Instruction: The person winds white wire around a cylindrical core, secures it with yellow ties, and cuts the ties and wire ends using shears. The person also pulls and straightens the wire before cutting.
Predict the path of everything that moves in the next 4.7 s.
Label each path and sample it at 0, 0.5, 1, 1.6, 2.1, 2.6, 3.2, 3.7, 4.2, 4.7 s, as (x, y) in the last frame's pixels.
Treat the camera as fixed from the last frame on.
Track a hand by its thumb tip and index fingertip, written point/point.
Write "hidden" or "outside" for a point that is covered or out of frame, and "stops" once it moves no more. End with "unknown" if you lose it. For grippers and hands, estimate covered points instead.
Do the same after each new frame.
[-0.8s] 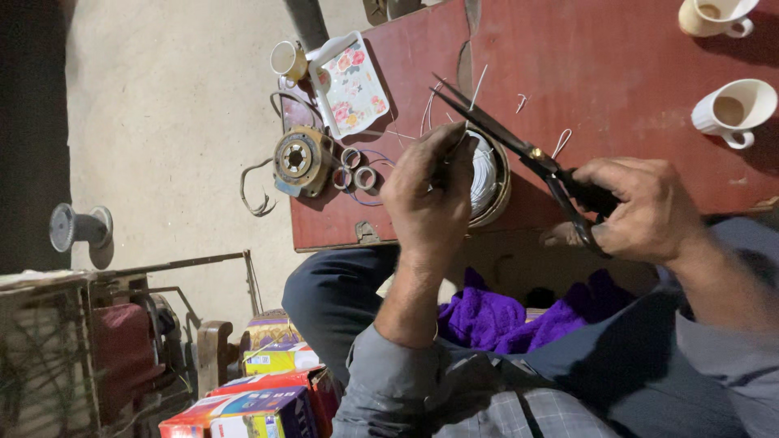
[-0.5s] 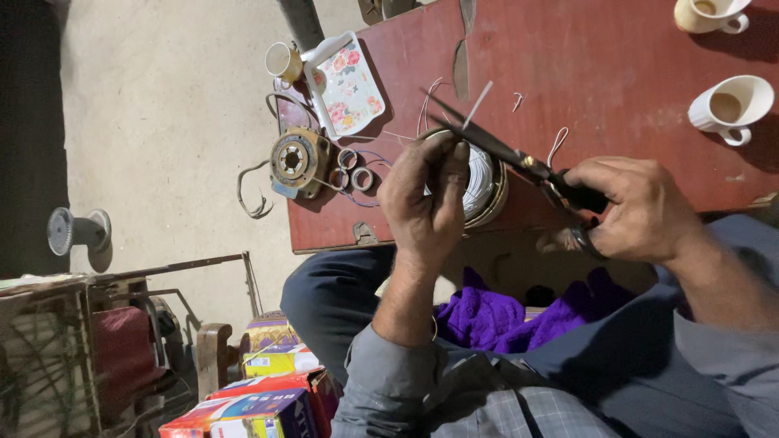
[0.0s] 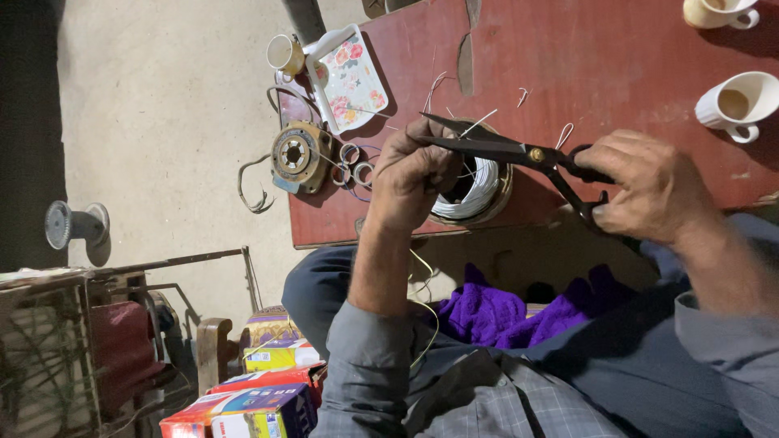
large black shears: (537, 155) (532, 152) (530, 162) (532, 152) (527, 143) (535, 128) (534, 132) (548, 126) (553, 126) (537, 145)
white wire end: (463, 134) (456, 119) (460, 128) (458, 131) (455, 118) (435, 128) (426, 162) (437, 171) (439, 173) (437, 163)
left hand: (442, 149)/(450, 147) (481, 148)/(450, 143) (471, 147)/(446, 157) (475, 136)/(441, 164) (473, 125)/(439, 156) (449, 129)/(430, 135) (382, 154)/(390, 148) (291, 181)/(295, 171) (400, 211)/(401, 194) (432, 171)/(411, 142)
right hand: (592, 198)/(580, 160) (560, 212)/(577, 169) (555, 241)/(572, 190) (540, 219)/(565, 181) (531, 215)/(557, 170) (536, 208)/(570, 169) (539, 214)/(562, 177) (552, 211)/(578, 167) (547, 205)/(590, 175) (543, 214)/(577, 172)

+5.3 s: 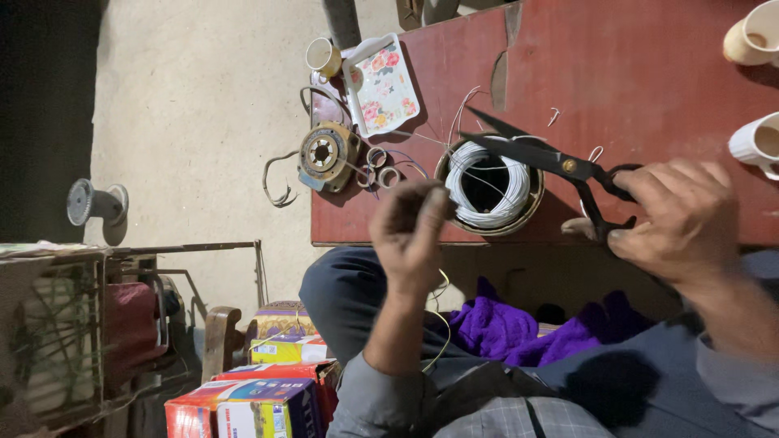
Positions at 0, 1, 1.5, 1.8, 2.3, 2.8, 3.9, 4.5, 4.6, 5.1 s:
large black shears: (568, 165) (542, 201) (644, 172) (645, 178) (571, 199) (550, 213) (538, 228) (538, 226) (535, 227) (529, 228)
white wire end: (469, 178) (480, 185) (462, 174) (453, 168) (439, 160) (466, 185) (458, 187) stops
left hand: (446, 196)/(442, 188) (466, 193)/(463, 180) (412, 279)/(407, 260) (422, 240)/(411, 229) (404, 193)/(408, 181) (449, 205)/(456, 192) (468, 212)/(446, 217) (460, 208)/(443, 222) (460, 210)/(442, 223) (457, 211)/(436, 230)
right hand: (571, 226)/(625, 190) (609, 205)/(631, 192) (596, 227)/(678, 189) (607, 240)/(694, 195) (563, 258)/(619, 209) (603, 260)/(605, 223) (562, 291)/(588, 245) (558, 285)/(587, 242) (562, 283)/(584, 241) (552, 280)/(575, 243)

